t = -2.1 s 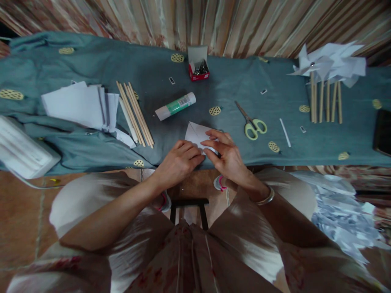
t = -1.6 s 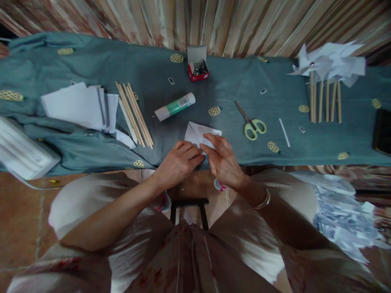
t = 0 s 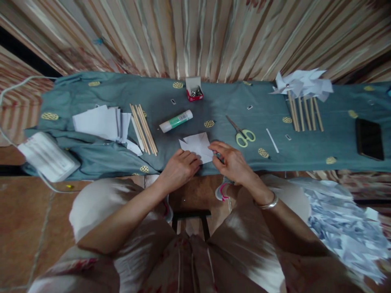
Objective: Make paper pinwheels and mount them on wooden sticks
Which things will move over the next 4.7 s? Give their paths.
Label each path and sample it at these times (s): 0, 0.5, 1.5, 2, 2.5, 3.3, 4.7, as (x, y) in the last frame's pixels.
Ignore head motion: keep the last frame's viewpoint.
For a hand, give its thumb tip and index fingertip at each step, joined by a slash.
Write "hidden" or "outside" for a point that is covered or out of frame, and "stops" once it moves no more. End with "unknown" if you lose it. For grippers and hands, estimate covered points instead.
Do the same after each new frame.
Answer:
right hand: (215, 158)/(206, 149) (213, 163)/(209, 163) (208, 164)/(204, 166) (207, 158)/(206, 152) (207, 159)/(208, 152) (205, 159)/(203, 157) (206, 161)/(196, 153)

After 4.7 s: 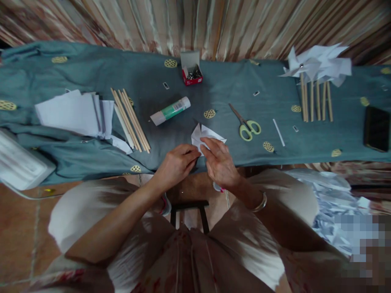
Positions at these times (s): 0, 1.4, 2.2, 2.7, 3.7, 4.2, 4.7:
white paper pinwheel: (204, 139) (205, 146) stops
left hand: (196, 158)/(202, 156) (202, 165)/(203, 160) (201, 163)/(201, 162) (201, 166)/(203, 162) (202, 165)/(207, 163) stops
right hand: (206, 158)/(195, 148) (217, 141)/(219, 131) (220, 159)/(212, 158) (212, 157)/(207, 159) (211, 154)/(209, 157) (211, 154)/(209, 157) (214, 155)/(206, 153)

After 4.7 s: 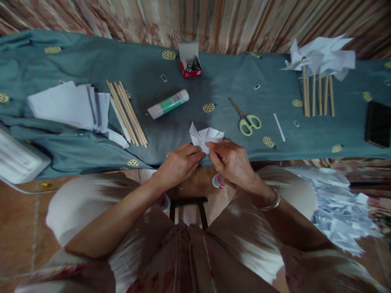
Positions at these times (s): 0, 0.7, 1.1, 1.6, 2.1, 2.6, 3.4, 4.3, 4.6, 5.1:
white paper pinwheel: (205, 139) (205, 138) (205, 138) (207, 141) (203, 139) (199, 140) (198, 138) stops
left hand: (200, 160)/(205, 157) (201, 160)/(204, 157) (201, 160)/(204, 156) (200, 158)/(205, 155) (189, 148)/(195, 146) (185, 143)/(194, 143) (199, 160)/(200, 158) stops
right hand: (212, 150)/(205, 147) (209, 155)/(201, 146) (207, 157)/(201, 146) (227, 137)/(218, 131) (221, 142)/(215, 139) (219, 149)/(210, 148) (209, 146)/(206, 148) (204, 143)/(203, 147) stops

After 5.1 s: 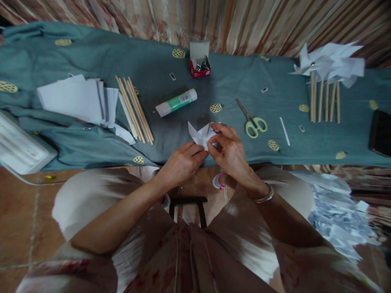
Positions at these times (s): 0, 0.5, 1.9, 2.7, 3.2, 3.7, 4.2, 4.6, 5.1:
white paper pinwheel: (202, 137) (202, 137) (202, 137) (201, 137) (199, 138) (202, 136) (202, 123) (198, 117) (201, 108)
left hand: (205, 159)/(205, 157) (204, 158)/(205, 158) (203, 159)/(205, 158) (204, 156)/(208, 154) (187, 149)/(184, 138) (190, 135)/(195, 138) (203, 124)/(197, 116) (202, 121)/(195, 110) (203, 110)/(196, 98)
right hand: (211, 143)/(207, 147) (210, 143)/(205, 144) (208, 144)/(205, 148) (210, 151)/(203, 149) (210, 146)/(203, 148) (210, 143)/(202, 145) (202, 142)/(199, 130) (204, 139)/(197, 125) (214, 120)/(220, 94)

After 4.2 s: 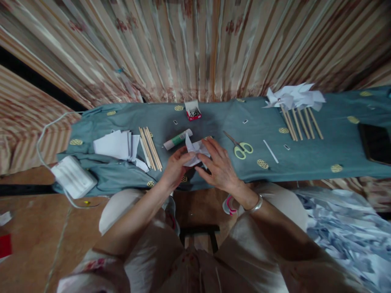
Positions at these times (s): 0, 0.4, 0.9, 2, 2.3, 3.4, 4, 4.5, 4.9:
white paper pinwheel: (196, 152) (193, 149) (194, 143) (200, 142) (204, 141) (172, 126) (162, 123) (172, 127) (167, 127)
left hand: (195, 153)/(193, 148) (195, 152)/(191, 144) (194, 145)/(190, 137) (200, 144)/(194, 132) (205, 144)/(200, 136) (174, 130)/(167, 125) (163, 125)/(159, 122) (172, 131)/(168, 130) (167, 132)/(162, 129)
right hand: (198, 166)/(195, 157) (199, 164)/(193, 155) (203, 150)/(205, 134) (199, 144)/(204, 135) (201, 144)/(206, 135) (210, 129)/(210, 129) (194, 113)/(192, 114) (194, 113)/(192, 115) (202, 126)/(200, 128)

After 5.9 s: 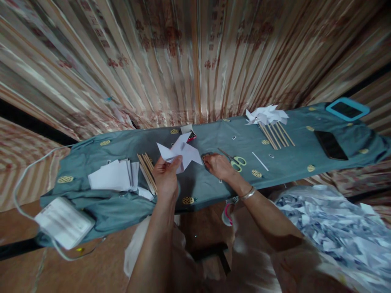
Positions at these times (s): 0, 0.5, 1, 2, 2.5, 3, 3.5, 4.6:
white paper pinwheel: (180, 153) (185, 153) (188, 154) (197, 158) stops
left hand: (183, 156)/(176, 154) (188, 156)/(181, 153) (192, 157)/(185, 153) (202, 160)/(195, 156) (203, 160)/(196, 156) stops

